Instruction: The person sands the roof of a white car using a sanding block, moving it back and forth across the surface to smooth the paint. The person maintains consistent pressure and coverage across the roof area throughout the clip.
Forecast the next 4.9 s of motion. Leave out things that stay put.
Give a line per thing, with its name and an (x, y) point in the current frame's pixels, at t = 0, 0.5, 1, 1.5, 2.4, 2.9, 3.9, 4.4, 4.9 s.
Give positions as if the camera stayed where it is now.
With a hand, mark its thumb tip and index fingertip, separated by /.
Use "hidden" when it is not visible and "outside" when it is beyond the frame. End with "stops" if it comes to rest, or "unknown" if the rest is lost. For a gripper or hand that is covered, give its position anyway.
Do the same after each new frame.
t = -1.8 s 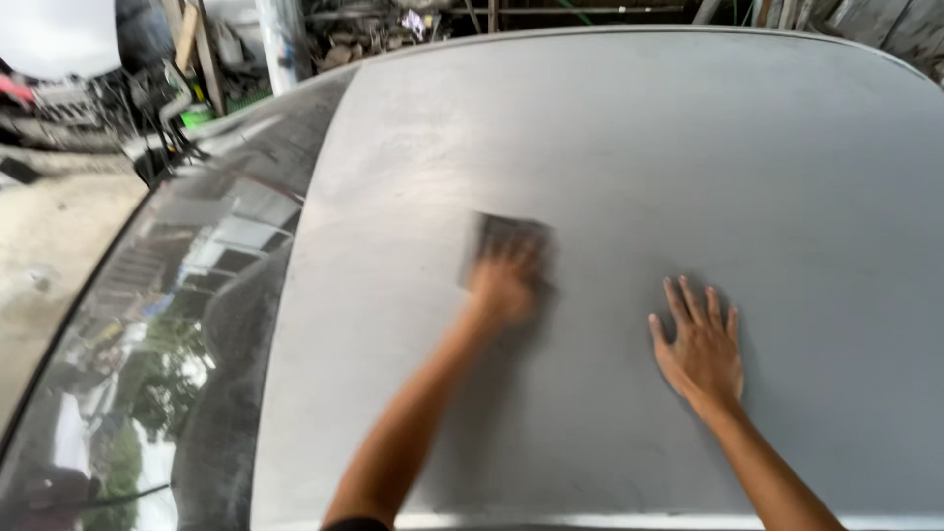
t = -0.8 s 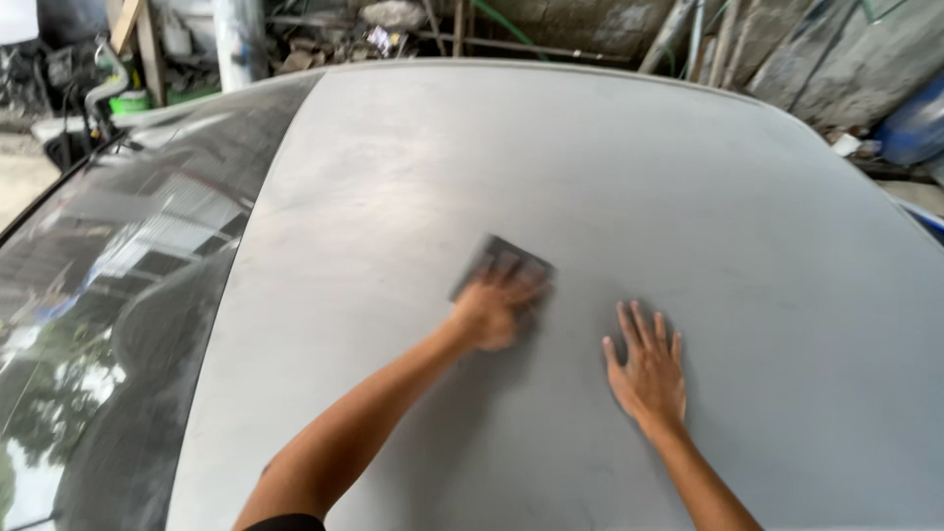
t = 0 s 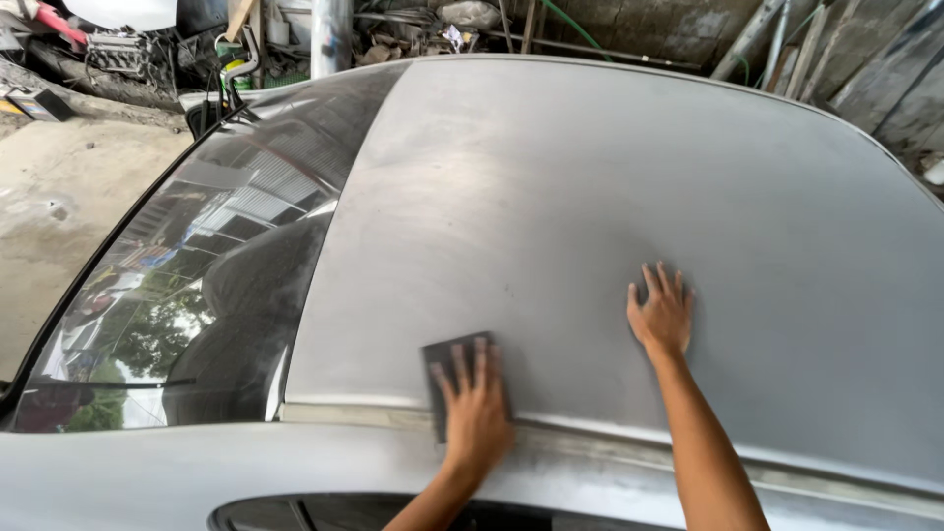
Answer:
dark gray square sanding pad: (466, 383) (344, 316) (468, 278) (575, 311) (349, 228) (533, 367) (484, 358) (521, 353) (516, 334)
left hand: (492, 406)/(491, 346) (388, 300)/(387, 258) (476, 305)/(485, 268) (578, 345)/(599, 306) (383, 227)/(367, 191) (550, 404)/(556, 355) (511, 397)/(519, 357) (521, 375)/(525, 333) (521, 382)/(546, 337)
right hand: (631, 283)/(647, 258) (606, 339)/(605, 313) (610, 357)/(610, 333) (625, 380)/(622, 352) (636, 390)/(639, 361) (617, 359)/(619, 338) (542, 365)/(537, 325) (554, 360)/(559, 312) (559, 348)/(560, 318)

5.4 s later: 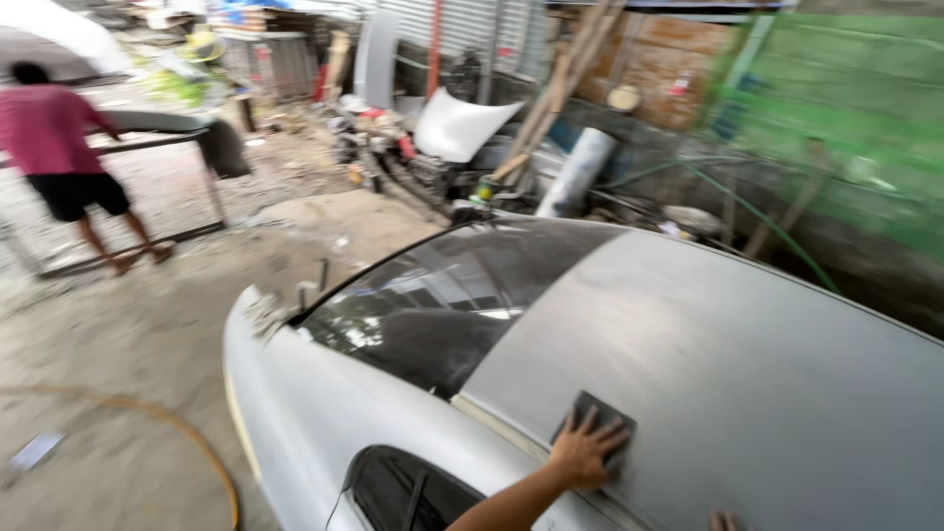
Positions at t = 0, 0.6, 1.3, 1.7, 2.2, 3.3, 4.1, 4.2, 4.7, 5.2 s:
dark gray square sanding pad: (594, 432) (559, 409) (624, 478) (598, 440) (578, 435) (529, 414) (676, 516) (618, 455) (611, 455) (578, 437)
left hand: (628, 467)/(634, 429) (594, 427)/(602, 401) (631, 499)/(647, 476) (618, 466)/(623, 437) (583, 466)/(601, 429) (575, 432)/(573, 398) (669, 530)/(694, 504) (620, 476)/(650, 451) (615, 477)/(636, 452) (606, 464)/(615, 432)

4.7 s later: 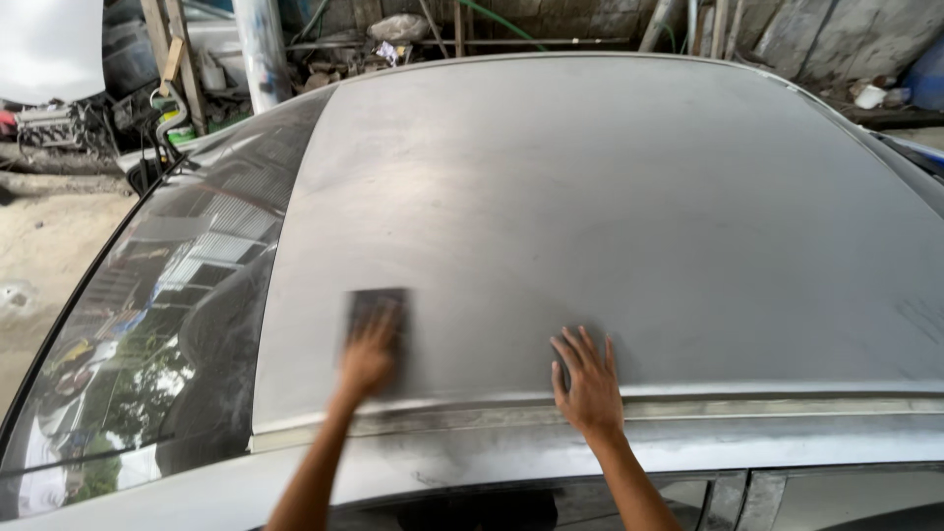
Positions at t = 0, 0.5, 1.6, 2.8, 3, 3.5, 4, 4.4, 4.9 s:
dark gray square sanding pad: (378, 324) (336, 334) (349, 366) (289, 378) (456, 363) (434, 360) (438, 368) (478, 384) (556, 393)
left hand: (393, 340)/(397, 304) (377, 337)/(369, 302) (355, 378)/(359, 332) (343, 364)/(334, 327) (438, 395)/(456, 343) (431, 388)/(438, 338) (449, 399)/(447, 346) (476, 423)/(474, 379) (391, 445)/(398, 422)
right hand: (556, 363)/(556, 338) (561, 359)/(563, 337) (567, 365)/(569, 341) (576, 375)/(576, 352) (579, 379)/(577, 355) (577, 382)/(577, 359) (568, 374)/(569, 347) (489, 425)/(470, 408) (544, 429)/(523, 401)

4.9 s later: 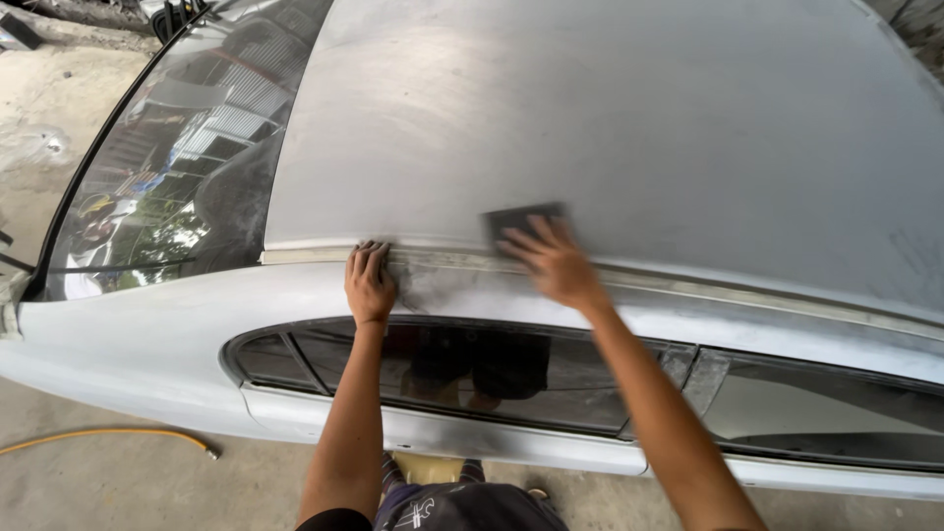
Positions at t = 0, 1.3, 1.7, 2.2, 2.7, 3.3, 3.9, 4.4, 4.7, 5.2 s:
dark gray square sanding pad: (529, 236) (485, 225) (523, 231) (516, 229) (533, 236) (459, 217) (469, 225) (417, 219) (426, 224) (419, 226)
left hand: (378, 261)/(386, 242) (372, 269)/(380, 255) (371, 269)/(379, 257) (374, 271)/(379, 256) (373, 272)/(377, 257) (376, 271)/(379, 256) (375, 272)/(377, 254) (375, 272)/(376, 254) (377, 274)/(373, 257) (373, 277)/(360, 256)
right hand: (513, 265)/(499, 240) (497, 266)/(473, 247) (521, 271)/(500, 251) (516, 270)/(491, 247) (533, 267)/(505, 246) (474, 262)/(450, 237) (476, 267)/(450, 243) (427, 260)/(400, 237) (436, 264)/(406, 243) (433, 263)/(397, 245)

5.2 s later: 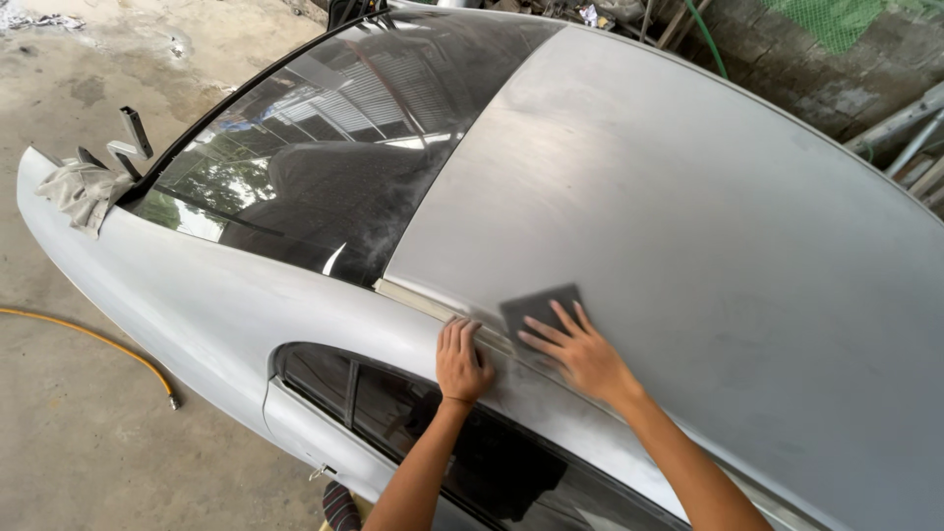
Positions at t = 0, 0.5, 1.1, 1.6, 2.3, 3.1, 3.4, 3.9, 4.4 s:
dark gray square sanding pad: (544, 322) (572, 338) (604, 358) (546, 316) (585, 353) (516, 304) (512, 310) (506, 308) (528, 326)
left hand: (476, 347)/(476, 324) (471, 344)/(466, 325) (469, 347)/(469, 314) (528, 344)/(562, 297) (570, 383)/(609, 349) (525, 332)/(545, 298) (510, 327)/(548, 308) (497, 322)/(536, 315) (509, 345)/(542, 331)
right hand: (541, 361)/(516, 330) (570, 370)/(539, 340) (583, 386)/(568, 351) (532, 341)/(532, 335) (690, 423)/(696, 405) (675, 434)/(675, 418) (678, 441)/(674, 424) (682, 452)/(675, 433) (687, 450)/(680, 432)

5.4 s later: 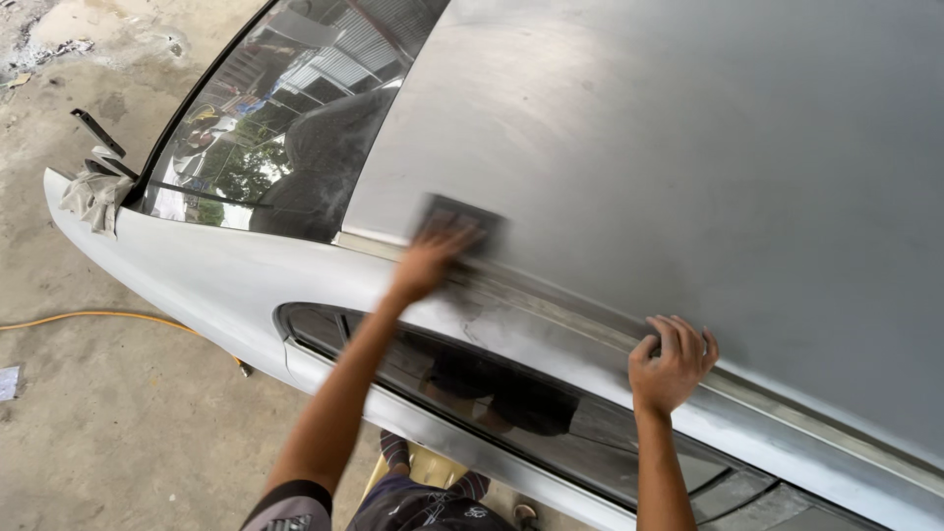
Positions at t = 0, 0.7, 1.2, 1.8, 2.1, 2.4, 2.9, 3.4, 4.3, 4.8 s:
dark gray square sanding pad: (457, 233) (448, 238) (422, 226) (514, 256) (387, 223) (561, 272) (569, 272) (565, 268) (511, 232) (669, 295)
left hand: (450, 250)/(481, 226) (455, 267)/(471, 233) (432, 254)/(459, 226) (480, 276)/(520, 251) (421, 245)/(439, 226) (548, 307)/(574, 274) (548, 299)/(577, 272) (537, 295)/(580, 271) (536, 275)/(565, 242) (641, 338)/(681, 294)
right hand: (661, 334)/(651, 325) (672, 344)/(662, 332) (671, 344)/(661, 333) (676, 343)/(667, 330) (675, 343)/(666, 331) (678, 342)/(671, 329) (735, 379)/(743, 354) (719, 372)/(727, 350) (708, 373)/(713, 349) (683, 350)/(685, 298)

